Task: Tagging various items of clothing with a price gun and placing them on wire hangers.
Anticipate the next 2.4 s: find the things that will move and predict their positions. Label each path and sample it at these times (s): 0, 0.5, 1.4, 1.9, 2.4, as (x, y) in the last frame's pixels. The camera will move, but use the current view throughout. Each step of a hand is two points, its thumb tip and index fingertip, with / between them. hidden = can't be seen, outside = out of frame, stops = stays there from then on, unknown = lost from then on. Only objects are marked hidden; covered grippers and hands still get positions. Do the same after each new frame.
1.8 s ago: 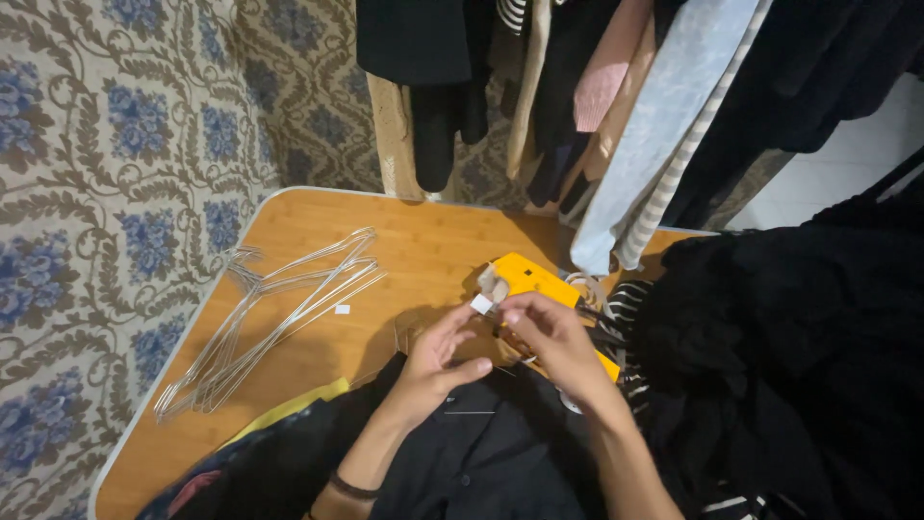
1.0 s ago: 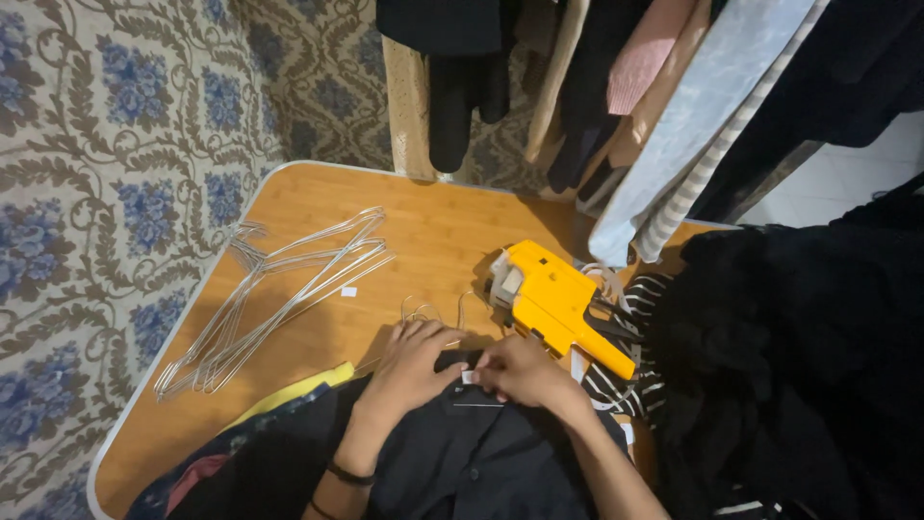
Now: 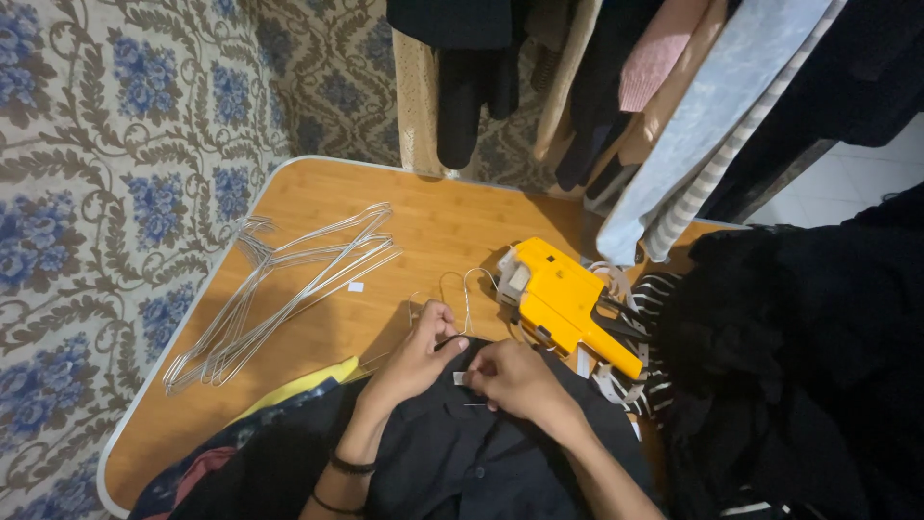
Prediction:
left hand: (464, 343)/(454, 323) (463, 342)/(449, 322) (461, 385)/(455, 324) (469, 390)/(474, 363) (464, 385)/(468, 358)
right hand: (466, 382)/(474, 384) (466, 385)/(477, 383) (474, 365)/(495, 324) (471, 395)/(478, 369) (493, 399)/(501, 359)

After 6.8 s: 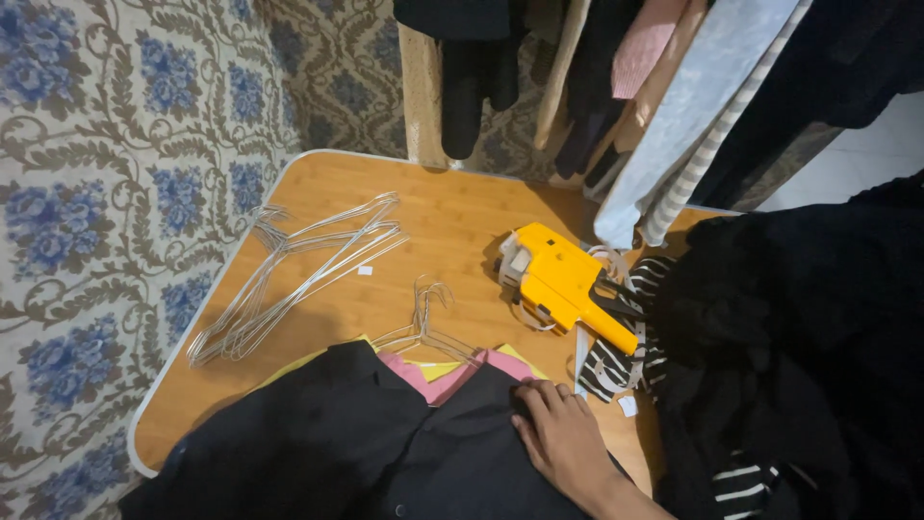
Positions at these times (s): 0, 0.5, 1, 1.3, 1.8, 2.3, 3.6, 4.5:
right hand: (517, 421)/(520, 395) (513, 418)/(517, 391) (509, 412)/(515, 387) (508, 413)/(516, 385) (506, 410)/(516, 383) (509, 410)/(517, 382) (507, 402)/(511, 372) (522, 402)/(535, 377)

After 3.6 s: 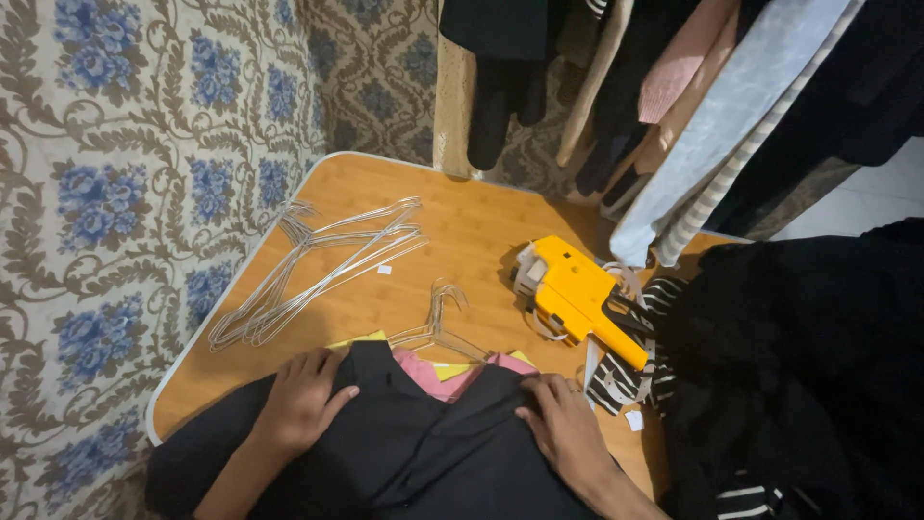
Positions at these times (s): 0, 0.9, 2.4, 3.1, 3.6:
black button-up shirt: (404, 451) (417, 450) (474, 439) stops
black T-shirt with white graphic: (801, 347) (801, 347) (801, 347) (801, 347) (867, 352)
left hand: (354, 391)/(343, 350) (357, 384)/(347, 347) (524, 388)/(548, 370) (524, 397)/(546, 383) (548, 395)/(569, 383)
right hand: (519, 414)/(525, 384) (535, 414)/(549, 390) (681, 431)/(681, 418) (722, 419)/(725, 406) (819, 381)/(866, 361)

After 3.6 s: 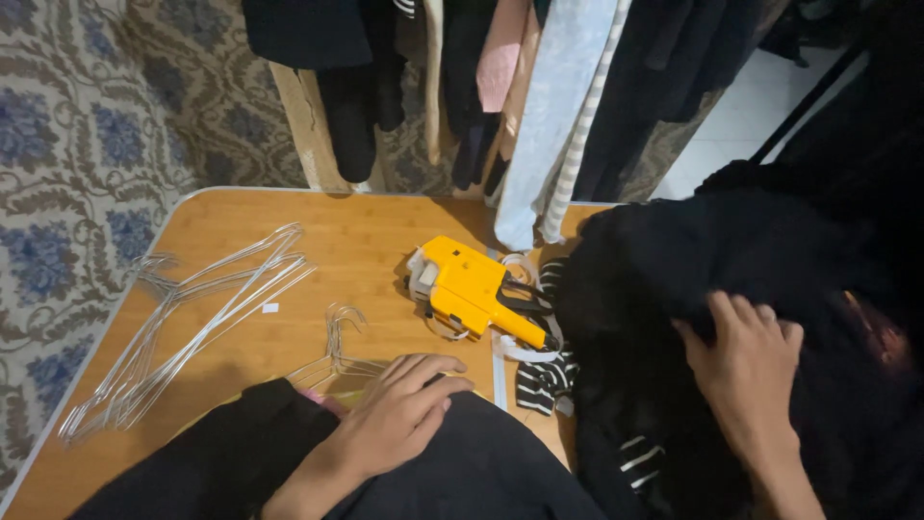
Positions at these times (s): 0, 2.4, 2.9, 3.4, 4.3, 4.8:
black T-shirt with white graphic: (707, 296) (520, 465) (466, 410) (451, 427) (464, 420) (447, 394)
left hand: (443, 404)/(462, 387) (493, 449)/(507, 415) (416, 347)/(434, 327) (392, 321)/(421, 314) (421, 367)/(417, 342) (340, 321)/(364, 317)

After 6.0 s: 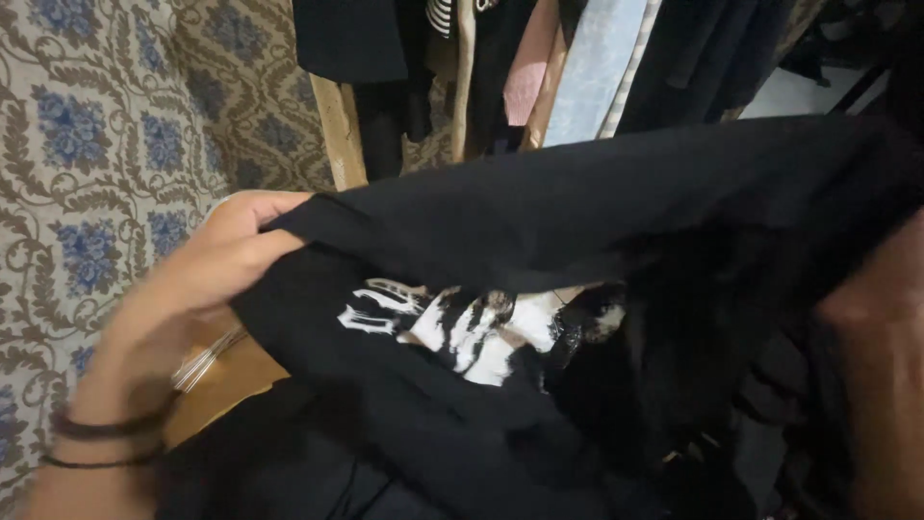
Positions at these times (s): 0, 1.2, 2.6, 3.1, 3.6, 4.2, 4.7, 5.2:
black T-shirt with white graphic: (534, 318) (427, 365) (515, 357) (417, 338) (403, 444) (401, 432) stops
left hand: (326, 235)/(355, 216) (367, 220)/(385, 239) (331, 376)/(355, 268) (187, 306)/(212, 239) outside/(18, 297) (289, 352)/(280, 340) (283, 357)/(277, 335) outside
right hand: (901, 133)/(824, 145) (496, 352)/(495, 303) unknown

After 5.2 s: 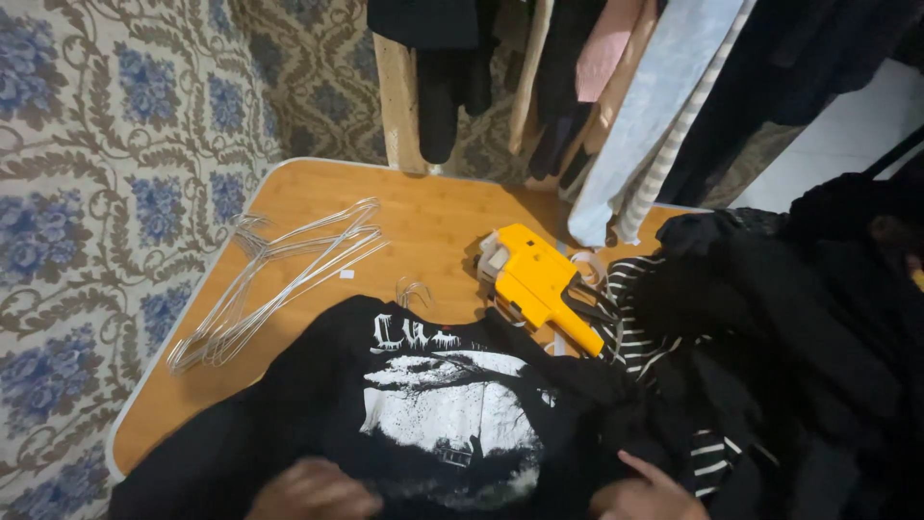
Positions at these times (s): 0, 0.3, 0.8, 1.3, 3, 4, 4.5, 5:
black T-shirt with white graphic: (440, 419) (445, 424) (445, 432) (443, 434) (433, 435) (437, 435) (407, 467) hidden
left hand: (335, 518)/(348, 497) (345, 501)/(348, 497) (340, 466)/(349, 451) (241, 427)/(258, 416) unknown

